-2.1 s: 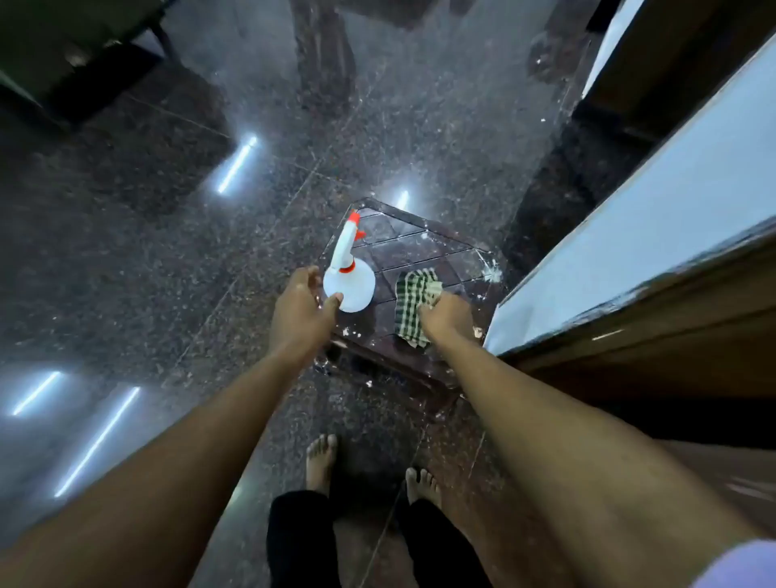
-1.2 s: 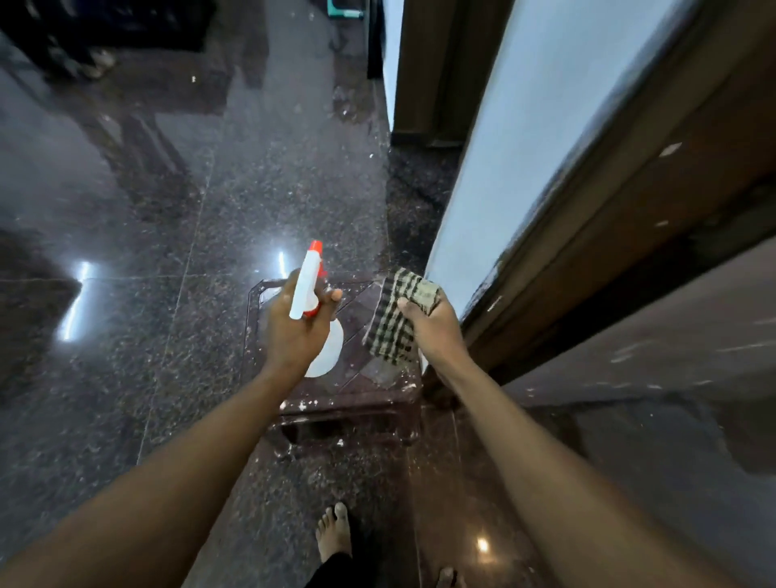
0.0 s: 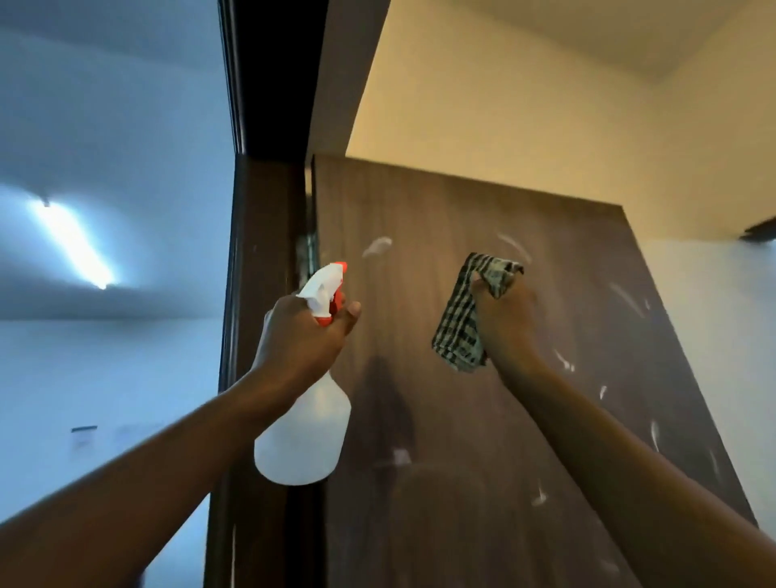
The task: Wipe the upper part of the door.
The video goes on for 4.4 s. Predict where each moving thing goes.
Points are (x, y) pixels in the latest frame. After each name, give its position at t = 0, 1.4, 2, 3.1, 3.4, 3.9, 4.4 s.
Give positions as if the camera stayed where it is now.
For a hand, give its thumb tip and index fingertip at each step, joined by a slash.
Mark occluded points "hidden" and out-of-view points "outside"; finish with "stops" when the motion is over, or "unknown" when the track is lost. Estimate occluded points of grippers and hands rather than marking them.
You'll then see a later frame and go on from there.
white spray bottle with red nozzle: (309, 394) (273, 262) (286, 267) (442, 281) (447, 283) (430, 292) (457, 289)
checkered cloth: (470, 309) (411, 165) (406, 182) (477, 180) (474, 181) (486, 185) (522, 199)
left hand: (355, 298)/(336, 277) (319, 203)/(294, 186) (329, 221)/(322, 211) (480, 233)/(476, 230) (483, 235)/(480, 233) (462, 239)/(462, 237) (494, 241)/(490, 240)
right hand: (476, 273)/(480, 277) (378, 162)/(379, 176) (383, 197)/(383, 187) (468, 208)/(466, 192) (477, 186)/(484, 161) (471, 186)/(470, 165) (515, 203)/(517, 183)

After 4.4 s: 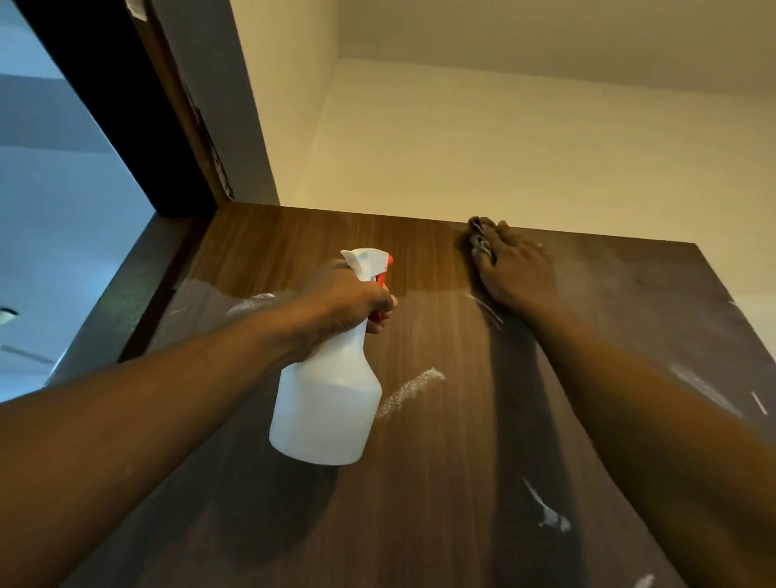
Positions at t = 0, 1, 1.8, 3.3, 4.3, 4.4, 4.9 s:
white spray bottle with red nozzle: (335, 369) (548, 354) (617, 388) (612, 471) (518, 496) (503, 494) (443, 511)
checkered cloth: (491, 242) (605, 275) (677, 248) (678, 325) (628, 344) (609, 320) (564, 349)
left hand: (391, 297)/(384, 294) (603, 290)/(589, 287) (674, 318)/(652, 301) (658, 357)/(619, 359) (565, 365)/(542, 362) (546, 362)/(534, 366) (496, 372)/(483, 373)
right hand: (476, 248)/(486, 223) (605, 285)/(591, 254) (656, 244)/(644, 227) (671, 337)/(666, 303) (634, 365)/(617, 324) (602, 330)/(599, 296) (567, 373)/(552, 332)

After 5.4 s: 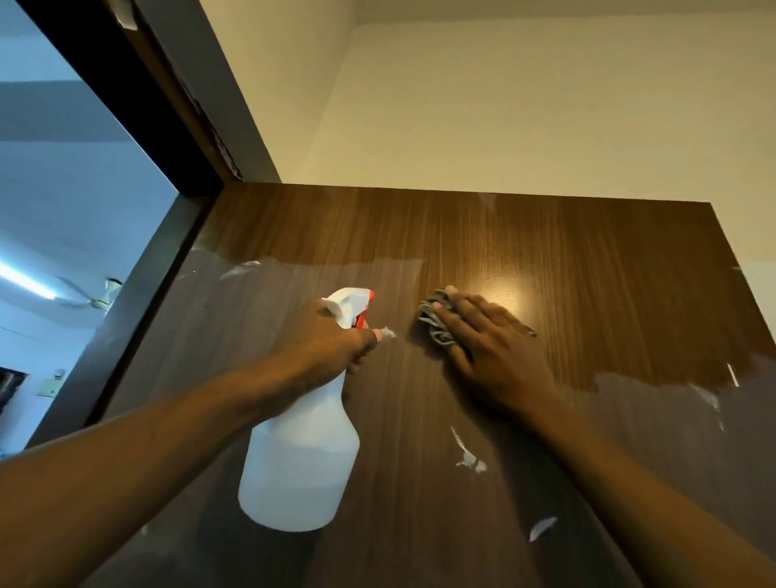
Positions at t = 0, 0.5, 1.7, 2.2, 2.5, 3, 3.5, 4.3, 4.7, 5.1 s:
white spray bottle with red nozzle: (309, 424) (246, 401) (36, 405) (8, 423) outside (5, 471) (104, 463) (226, 522) (286, 521) (362, 548)
checkered cloth: (453, 319) (359, 303) (205, 282) (180, 265) (162, 376) (175, 394) (256, 362) (385, 414) (407, 384) (530, 376)
left hand: (379, 324)/(367, 329) (313, 307)/(305, 314) (114, 308)/(108, 325) (88, 324)/(86, 332) (68, 343)/(73, 344) (94, 359)/(94, 351) (179, 357)/(182, 359) (300, 408)/(296, 412) (360, 405)/(342, 411) (431, 426)/(421, 424)
right hand: (449, 342)/(444, 303) (341, 325)/(344, 285) (189, 300)/(194, 266) (158, 277)/(166, 247) (137, 400)/(142, 360) (132, 422)/(145, 384) (216, 382)/(235, 345) (375, 444)/(382, 395) (382, 411)/(390, 365) (510, 389)/(526, 346)

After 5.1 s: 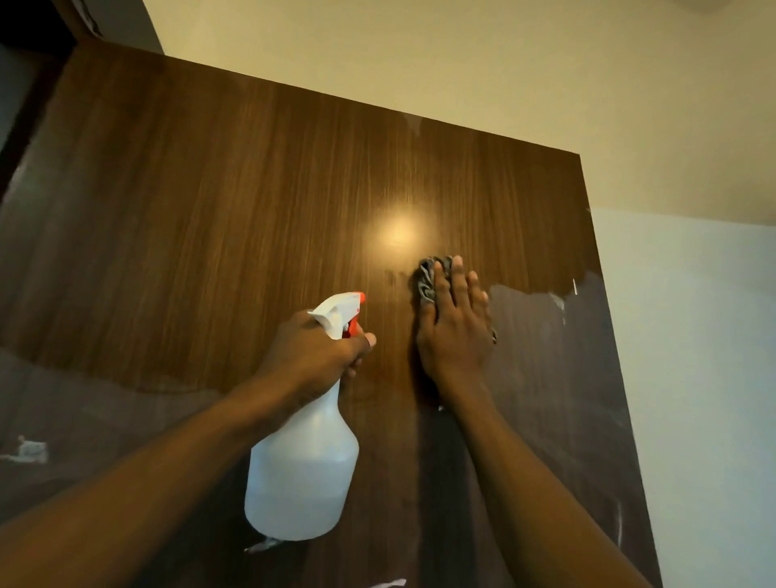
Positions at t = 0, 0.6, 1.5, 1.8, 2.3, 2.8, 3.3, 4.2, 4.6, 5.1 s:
white spray bottle with red nozzle: (310, 432) (397, 432) (472, 431) (513, 434) (557, 483) (563, 550) (576, 544) outside outside outside
checkered cloth: (444, 289) (488, 295) (537, 331) (587, 279) (597, 300) (611, 383) (586, 399) (521, 441) (496, 471) (415, 495)
left hand: (370, 327)/(359, 328) (443, 330)/(428, 326) (518, 329)/(510, 336) (548, 335)/(540, 336) (581, 379)/(550, 366) (589, 429)/(533, 404) (587, 423)/(556, 414) (443, 452)/(404, 443) (404, 470)/(376, 463) (339, 477)/(304, 462)
right hand: (428, 299)/(442, 264) (474, 308)/(485, 272) (529, 348)/(530, 311) (574, 284)/(583, 257) (586, 313)/(587, 283) (597, 408)/(593, 378) (568, 409)/(572, 363) (511, 466)/(511, 413) (483, 508)/(482, 447) (399, 544)/(397, 472)

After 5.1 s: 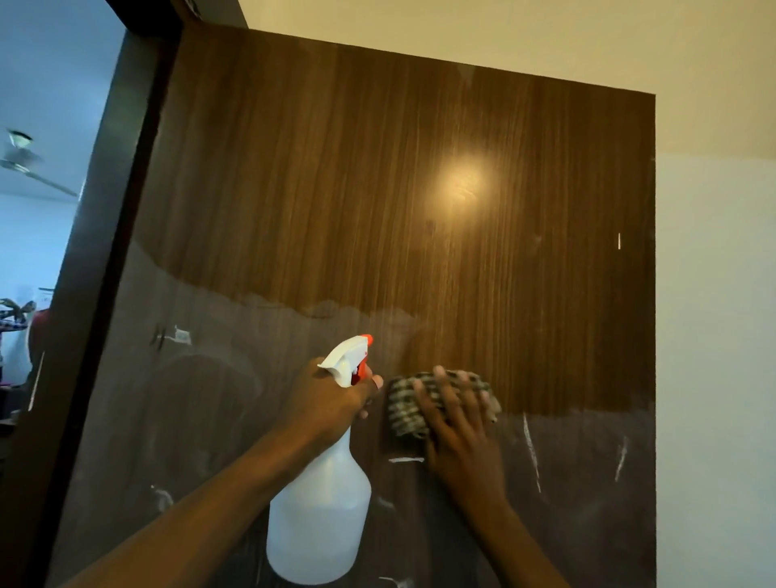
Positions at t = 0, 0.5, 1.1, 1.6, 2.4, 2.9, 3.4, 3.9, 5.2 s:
white spray bottle with red nozzle: (325, 473) (264, 492) (135, 474) (47, 457) outside outside outside outside (242, 560)
checkered cloth: (439, 402) (407, 386) (340, 386) (257, 366) (175, 260) (157, 402) (159, 459) (210, 471) (406, 402)
left hand: (375, 371)/(353, 362) (316, 388)/(300, 380) (206, 372)/(195, 359) (119, 358)/(116, 351) (23, 352)/(29, 336) (41, 399)/(55, 357) (54, 434)/(67, 395) (88, 451)/(97, 426) (308, 459)/(297, 434)
right hand: (423, 435)/(425, 384) (390, 415)/(389, 367) (326, 411)/(328, 364) (243, 393)/(243, 347) (150, 279)/(160, 238) (149, 424)/(136, 380) (151, 484)/(137, 437) (196, 494)/(195, 447) (386, 424)/(400, 378)

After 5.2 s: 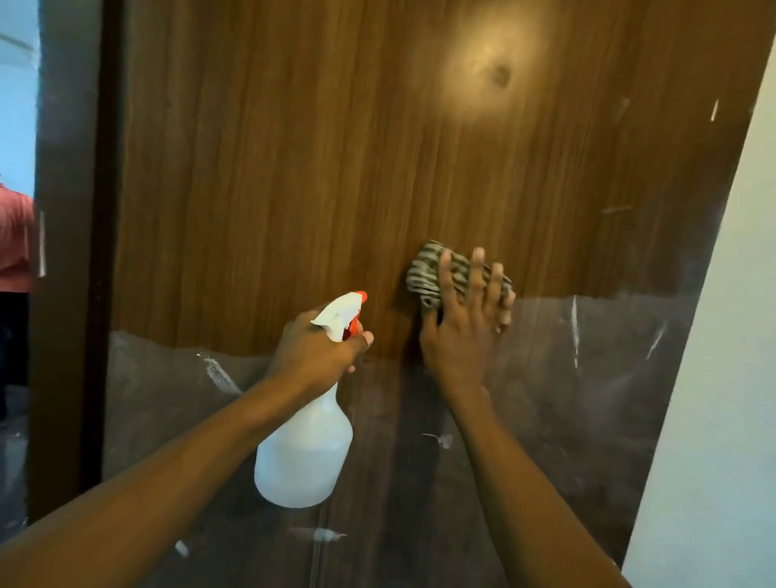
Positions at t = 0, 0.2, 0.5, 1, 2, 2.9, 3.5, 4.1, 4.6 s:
white spray bottle with red nozzle: (310, 413) (350, 412) (380, 413) (421, 414) (564, 449) outside outside outside (396, 574)
checkered cloth: (457, 279) (435, 339) (530, 300) (589, 304) (681, 289) (646, 456) (613, 427) (559, 396) (529, 395)
left hand: (369, 326)/(350, 305) (407, 329)/(385, 301) (433, 334)/(406, 315) (474, 336)/(442, 316) (619, 366)/(562, 349) (620, 505)/(588, 493) (578, 506)/(555, 497) (498, 487)/(463, 474) (430, 465)/(406, 454)
right hand: (434, 301)/(452, 255) (416, 358)/(423, 316) (503, 317)/(528, 276) (562, 319)/(591, 281) (661, 302)/(676, 266) (642, 474)/(629, 434) (596, 443)/(605, 404) (538, 413)/(547, 372) (502, 412)/(518, 370)

